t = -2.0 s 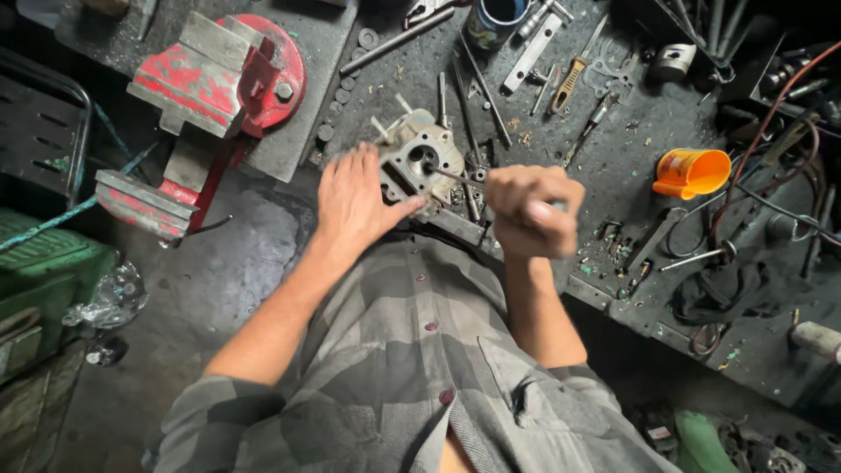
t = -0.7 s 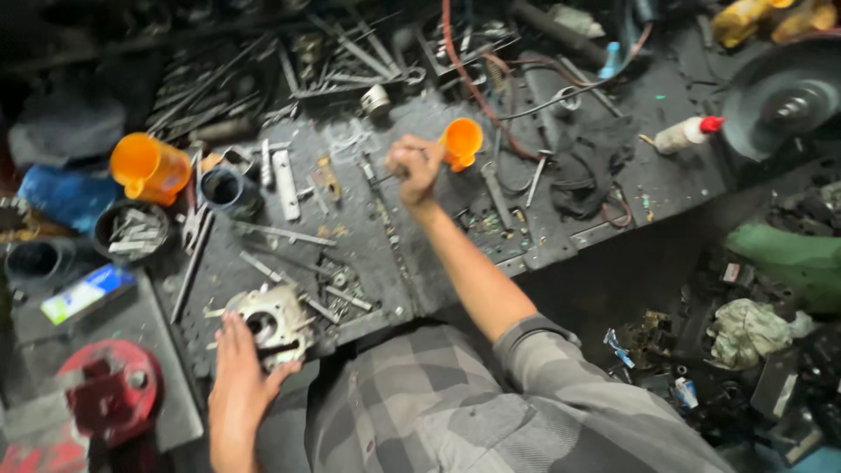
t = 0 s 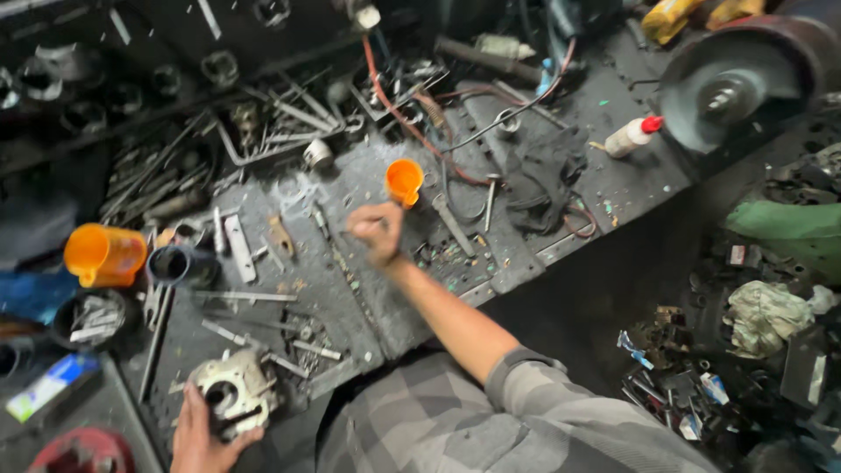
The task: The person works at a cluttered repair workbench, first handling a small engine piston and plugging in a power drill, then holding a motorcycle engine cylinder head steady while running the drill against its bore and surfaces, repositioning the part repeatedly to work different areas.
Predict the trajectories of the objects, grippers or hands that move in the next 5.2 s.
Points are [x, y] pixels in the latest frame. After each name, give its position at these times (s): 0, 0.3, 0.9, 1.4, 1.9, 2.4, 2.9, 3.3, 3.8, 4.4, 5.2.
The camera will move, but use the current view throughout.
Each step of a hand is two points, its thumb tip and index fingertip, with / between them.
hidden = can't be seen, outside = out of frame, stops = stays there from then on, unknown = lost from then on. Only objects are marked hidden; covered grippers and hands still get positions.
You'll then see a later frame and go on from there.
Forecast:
engine cylinder head: [231, 394] [239, 388] [238, 383] [231, 389] [230, 390] [243, 383] [278, 344] [347, 282] [339, 282] [329, 301] [329, 301]
green-handled screwdriver: [361, 229] [415, 212] [363, 191] stops
cylindrical metal grinding bit: [319, 215] [319, 215] [319, 215] [332, 209] [352, 264] [408, 272] [473, 247] [508, 214] [480, 215] [403, 277] [403, 295]
left hand: [261, 431]/[189, 379] [273, 426]/[195, 380] [276, 421]/[197, 374] [272, 423]/[192, 376] [265, 437]/[184, 369] [264, 430]/[243, 340] [310, 351]/[234, 325] [383, 289]/[329, 259] [374, 278]/[335, 259] [375, 261]/[391, 253] [388, 282]/[398, 274]
right hand: [364, 227]/[358, 232] [437, 206]/[429, 212] [330, 225]/[326, 188] [324, 226]/[329, 189] [352, 292]/[365, 231] [416, 305]/[407, 242] [477, 263]/[455, 228] [510, 231]/[487, 192] [482, 234]/[461, 194] [495, 162]/[487, 137] [559, 67]/[577, 43]

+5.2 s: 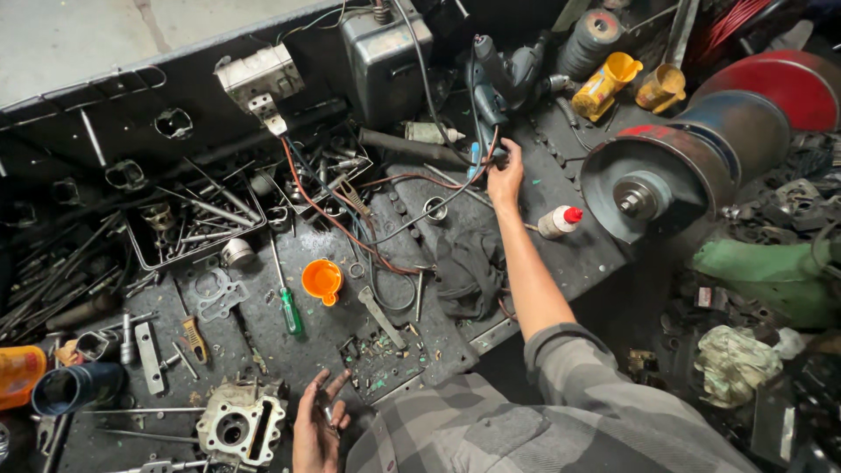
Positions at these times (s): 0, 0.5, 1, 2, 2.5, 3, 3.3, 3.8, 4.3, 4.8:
cylindrical metal grinding bit: [325, 405] [321, 395] [313, 400] [337, 381] [350, 371] [299, 339] [266, 318] stops
corded power drill with red trigger: [489, 85] [508, 59] [501, 56] [491, 339] [465, 368] [445, 378] [430, 373] [332, 384] [344, 388] [334, 381]
left hand: [311, 387]/[328, 372] [307, 375]/[325, 362] [298, 385]/[317, 370] [351, 375]/[356, 367] [370, 363]/[352, 337] [274, 312]/[252, 295] [346, 336]/[370, 333] [298, 380]/[301, 366] [346, 396]/[335, 378] [335, 368]/[323, 362]
right hand: [485, 153]/[500, 132] [491, 76]/[506, 58] [521, 68]/[517, 51] [556, 328]/[541, 293] [563, 373]/[551, 335] [540, 399]/[527, 356] [534, 402]/[525, 361] [492, 276]/[451, 274] [497, 303]/[498, 313] [526, 315]/[555, 313]

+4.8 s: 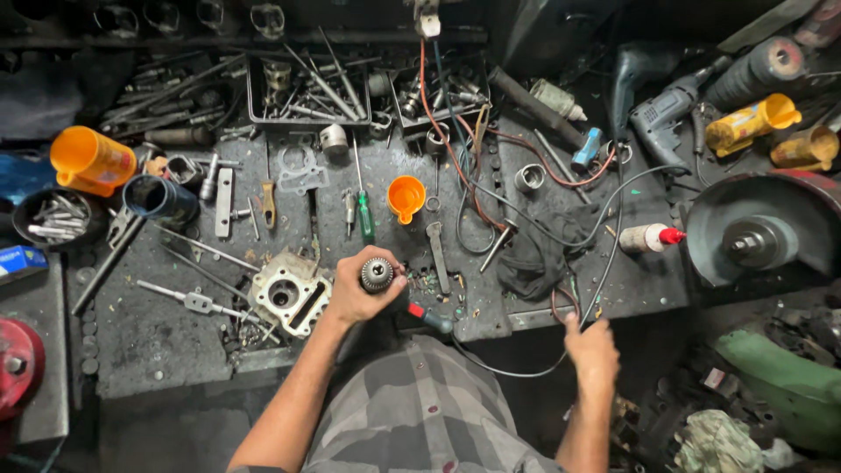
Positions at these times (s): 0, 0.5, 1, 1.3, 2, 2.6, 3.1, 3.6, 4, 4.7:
corded power drill with red trigger: [390, 292] [383, 320] [384, 310] [384, 312] [388, 311] [384, 316] [388, 301] [388, 307] [381, 314] [381, 319]
red cable with white plug: [431, 116] [431, 116] [431, 116] [431, 116] [431, 116] [431, 116] [431, 116] [431, 116] [422, 97] [406, 146]
left hand: [401, 279]/[393, 269] [377, 314]/[367, 316] [370, 307]/[363, 308] [372, 306]/[367, 308] [385, 294]/[375, 294] [376, 284]/[358, 272] [357, 225]/[378, 212] [330, 242]/[349, 250] [328, 248]/[346, 256] [346, 259]/[361, 273]
right hand: [571, 314]/[597, 324] [600, 99]/[602, 94] [618, 9]/[611, 10] [588, 173]/[573, 185] [566, 97]/[540, 92] [513, 102]/[515, 48] [423, 328]/[406, 320] [442, 105]/[435, 111] [425, 8]/[414, 36] [347, 99]/[346, 108]

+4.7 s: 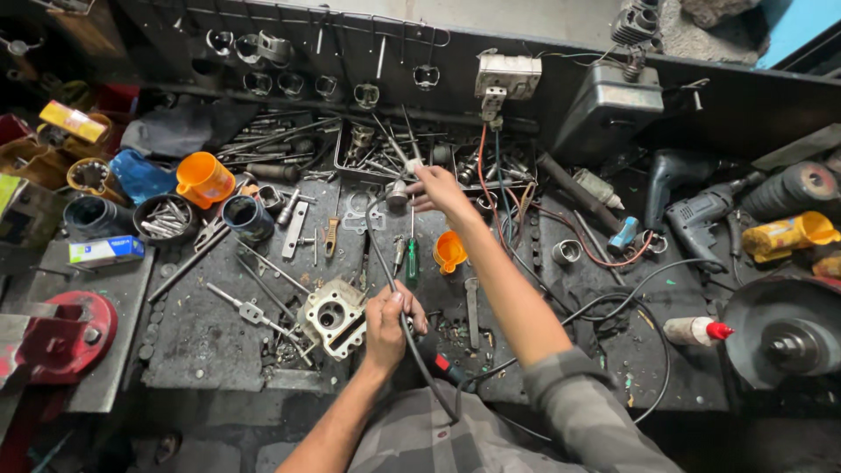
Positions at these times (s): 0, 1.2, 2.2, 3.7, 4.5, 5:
corded power drill with red trigger: [418, 355] [423, 347] [422, 343] [421, 334] [415, 356] [422, 338]
left hand: [397, 293]/[406, 310] [399, 317]/[435, 323] [383, 320]/[408, 320] [387, 306]/[412, 294] [400, 344]/[412, 334] [398, 314]/[414, 297]
right hand: [416, 165]/[413, 172] [495, 110]/[478, 127] [497, 98]/[480, 113] [427, 367]/[421, 350] [595, 286]/[596, 265] [456, 335]/[449, 299]

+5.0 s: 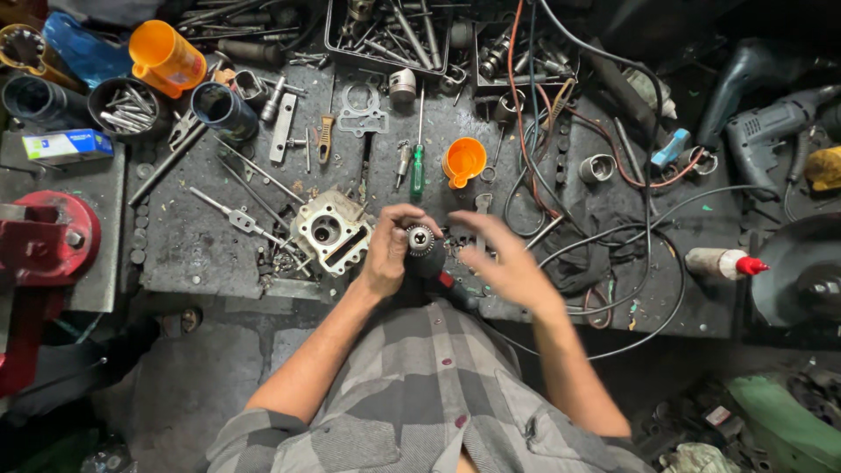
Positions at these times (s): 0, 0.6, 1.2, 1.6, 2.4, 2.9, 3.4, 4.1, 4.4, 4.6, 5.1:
cylindrical metal grinding bit: [402, 164] [403, 152] [419, 177] [442, 189] [435, 215] [431, 217] [434, 237] [421, 235] stops
corded power drill with red trigger: [424, 259] [424, 238] [427, 232] [433, 239] [432, 260] stops
left hand: [399, 233]/[418, 214] [410, 166]/[385, 161] [420, 184]/[429, 167] [433, 207]/[445, 189] [426, 227]/[442, 211] [423, 230]/[440, 215] [422, 236]/[440, 225] [410, 242]/[430, 226] stops
right hand: [462, 256]/[457, 217] [417, 262]/[424, 216] [423, 256]/[432, 214] [422, 260]/[433, 215] [442, 289]/[442, 252] [442, 283]/[441, 248] [418, 283]/[436, 245] [438, 279]/[434, 252] stops

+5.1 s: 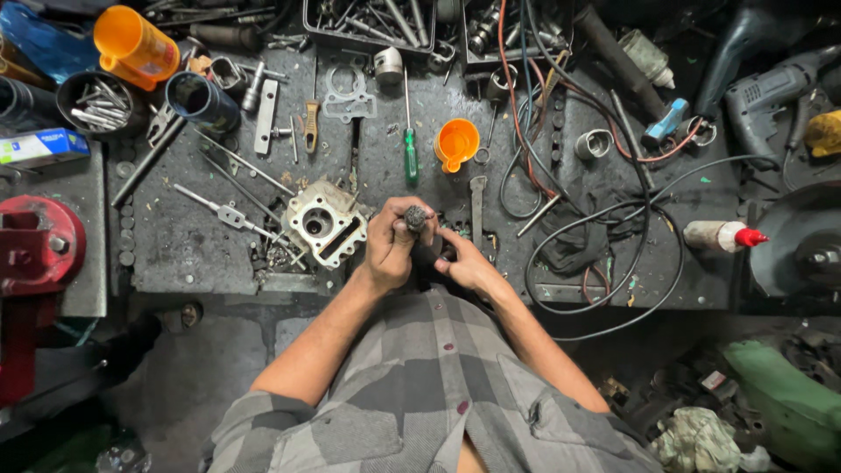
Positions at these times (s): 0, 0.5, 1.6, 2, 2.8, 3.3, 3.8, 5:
cylindrical metal grinding bit: [415, 218] [414, 220] [425, 220] [427, 216] [433, 210] [429, 207] [413, 224] [416, 223]
left hand: [404, 229]/[425, 210] [403, 232]/[425, 213] [444, 234]/[432, 215] [448, 219]/[433, 223] [430, 222]/[438, 208] [431, 219]/[435, 208] [419, 231]/[413, 204] [407, 233]/[428, 220]

